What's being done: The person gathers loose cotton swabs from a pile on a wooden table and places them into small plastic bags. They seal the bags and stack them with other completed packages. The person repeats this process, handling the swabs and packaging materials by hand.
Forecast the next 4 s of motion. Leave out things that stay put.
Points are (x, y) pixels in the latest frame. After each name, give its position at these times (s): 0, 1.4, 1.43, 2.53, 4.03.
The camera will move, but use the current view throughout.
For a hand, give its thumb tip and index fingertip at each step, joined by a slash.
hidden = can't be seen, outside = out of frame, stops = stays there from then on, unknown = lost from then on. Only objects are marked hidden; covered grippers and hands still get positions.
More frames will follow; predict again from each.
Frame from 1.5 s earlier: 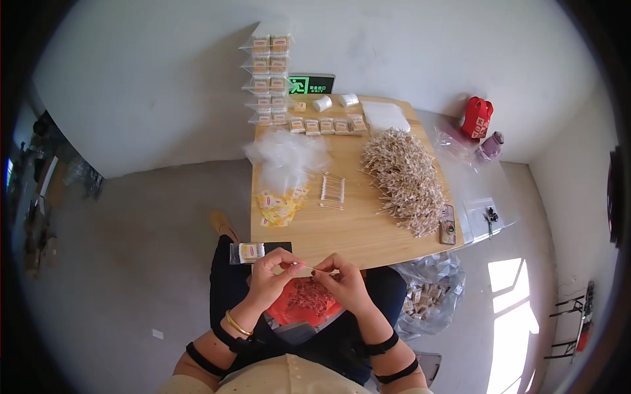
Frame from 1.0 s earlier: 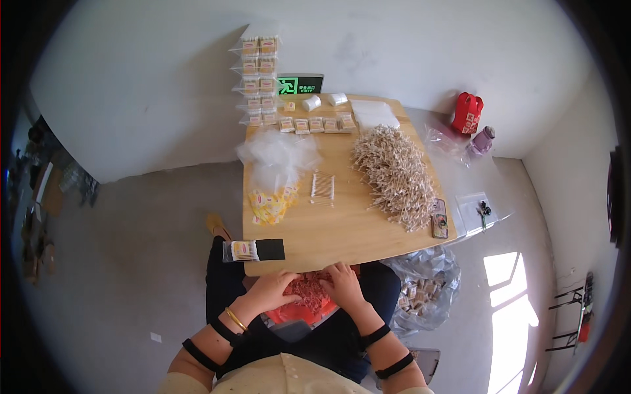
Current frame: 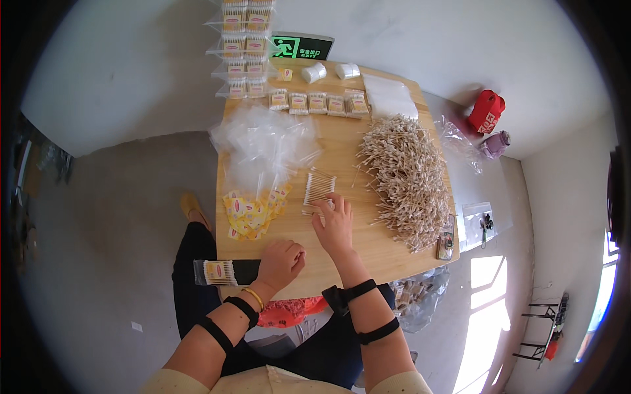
row of cotton swabs: (315, 199) (315, 200) (314, 200) (314, 205) (311, 230)
left hand: (302, 256)/(300, 255) (304, 256)/(301, 256) (303, 256)/(301, 256) (304, 256)/(301, 257) (310, 243)/(299, 208)
right hand: (316, 217)/(315, 204) (322, 208)/(319, 200) (321, 209)/(319, 201) (326, 200)/(321, 193) (307, 249)/(327, 219)

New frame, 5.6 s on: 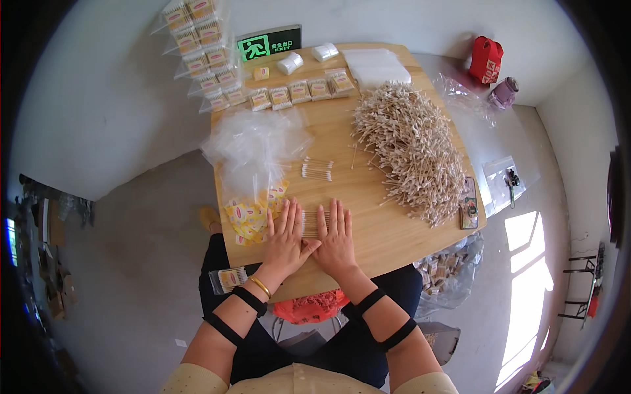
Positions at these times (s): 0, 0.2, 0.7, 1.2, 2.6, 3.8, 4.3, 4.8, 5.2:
clear labeled bag of cotton swabs: (229, 280) (229, 280) (229, 280) (229, 280) (229, 280) (240, 273) stops
row of cotton swabs: (311, 224) (309, 223) (296, 237) (283, 250) (282, 254) (281, 258) (266, 269) (258, 271) (257, 272)
left hand: (321, 242)/(297, 205) (319, 241)/(296, 205) (271, 289)/(246, 261) (290, 293)/(279, 265) (288, 282)/(274, 256) (224, 263)/(219, 258) (224, 258)/(236, 266) (217, 259)/(229, 271) (223, 261)/(227, 273)

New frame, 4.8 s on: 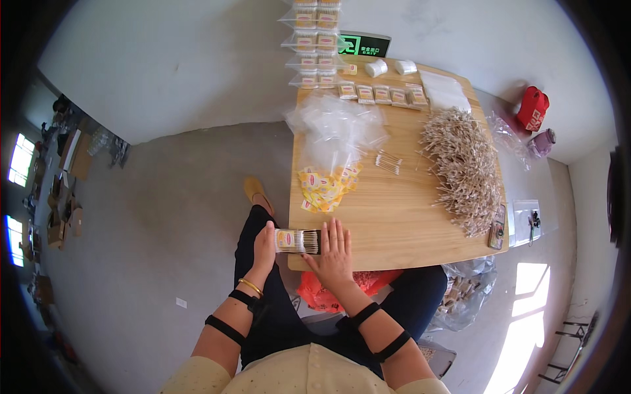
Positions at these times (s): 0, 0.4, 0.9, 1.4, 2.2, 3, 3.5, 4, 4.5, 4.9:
clear labeled bag of cotton swabs: (287, 240) (289, 242) (289, 243) (274, 239) stops
row of cotton swabs: (388, 162) (388, 162) (388, 162) (388, 162) (389, 164) (382, 162) (381, 162) (389, 172) (388, 183) (391, 184)
left hand: (270, 221)/(276, 236) (275, 225)/(273, 238) (273, 226)/(277, 237) (323, 210)/(319, 197) (385, 188)/(378, 163) (383, 189)/(376, 167) (382, 189)/(376, 165) (382, 192)/(380, 165) (383, 197)/(383, 172) (385, 199)/(386, 172)
right hand: (302, 256)/(323, 223) (299, 259)/(319, 226) (296, 258)/(311, 225) (373, 191)/(387, 168) (386, 190)/(396, 170) (388, 173)/(389, 160) (384, 165)/(386, 158) (414, 168)/(421, 157) (390, 172)/(390, 167) (429, 179)/(430, 176)

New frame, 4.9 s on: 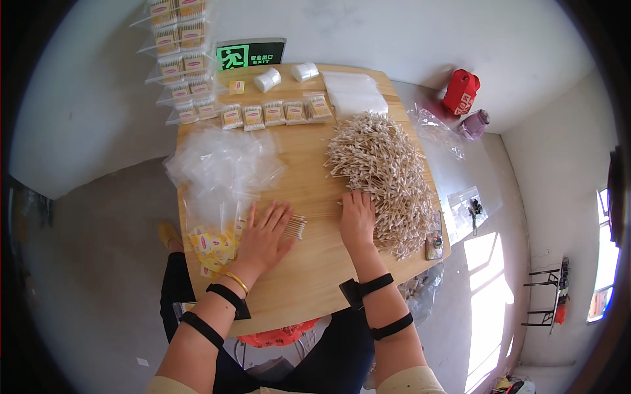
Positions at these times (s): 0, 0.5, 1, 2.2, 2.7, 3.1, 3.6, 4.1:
row of cotton swabs: (295, 227) (293, 220) (294, 223) (293, 223) (292, 242) (291, 265) (278, 259) (282, 263)
left hand: (293, 239)/(288, 208) (294, 237)/(285, 204) (295, 239)/(286, 206) (294, 237)/(286, 205) (285, 255)/(281, 227) (286, 276)/(274, 243) (285, 276)/(263, 241) (287, 283)/(276, 247)
right hand: (343, 204)/(343, 200) (297, 198)/(296, 196) (312, 211)/(306, 202) (302, 205)/(306, 204) (324, 232)/(319, 228) (297, 277)/(311, 250) (274, 274)/(291, 243) unknown

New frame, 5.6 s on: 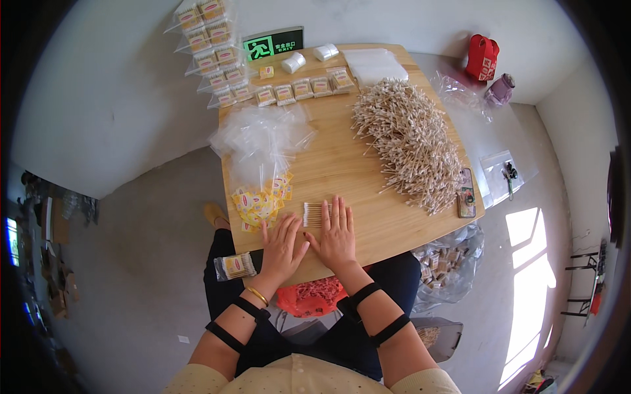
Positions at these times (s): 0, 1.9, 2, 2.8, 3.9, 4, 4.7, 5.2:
clear labeled bag of cotton swabs: (235, 266) (235, 266) (235, 266) (237, 262) (253, 259) (256, 257) (243, 261) (244, 265)
row of cotton swabs: (314, 215) (313, 215) (313, 215) (276, 253) (273, 255) (276, 253) (268, 256) (258, 261)
left hand: (308, 243)/(300, 221) (312, 228)/(302, 206) (311, 227)/(301, 206) (220, 257)/(218, 251) (235, 246)/(246, 255) (236, 245)/(247, 253) (224, 248)/(233, 257) (231, 250)/(233, 258)
right hand: (306, 233)/(327, 201) (307, 232)/(326, 201) (306, 232)/(326, 201) (278, 266)/(283, 234) (268, 274)/(274, 238) (270, 273)/(276, 237) (270, 270)/(275, 237) (255, 280)/(260, 244)

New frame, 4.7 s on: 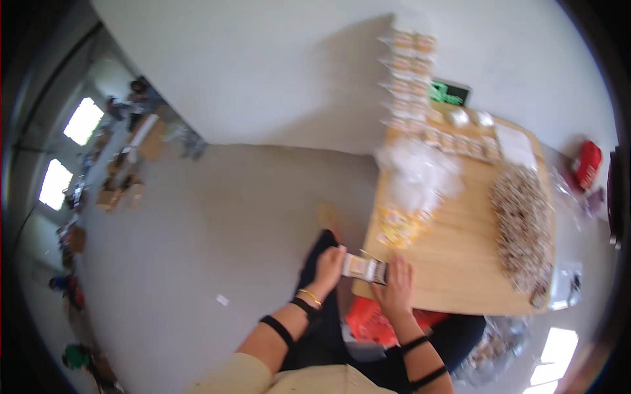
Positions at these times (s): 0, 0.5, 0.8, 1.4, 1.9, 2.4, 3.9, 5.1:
single cotton swab: (369, 255) (369, 255) (371, 249) (375, 247) (385, 263) (392, 268) hidden hidden
left hand: (343, 247)/(342, 258) (348, 252)/(344, 259) (357, 237)/(363, 237) (360, 258)/(353, 262) (358, 260)/(353, 265) (356, 261)/(352, 265) (345, 256)/(346, 263) (353, 260)/(355, 264)
right hand: (371, 285)/(393, 259) (356, 287)/(379, 259) (372, 279)/(384, 257) (384, 257)/(387, 254) (393, 272)/(393, 268) (394, 269)/(392, 267) (370, 288)/(380, 269) (368, 284)/(373, 280)

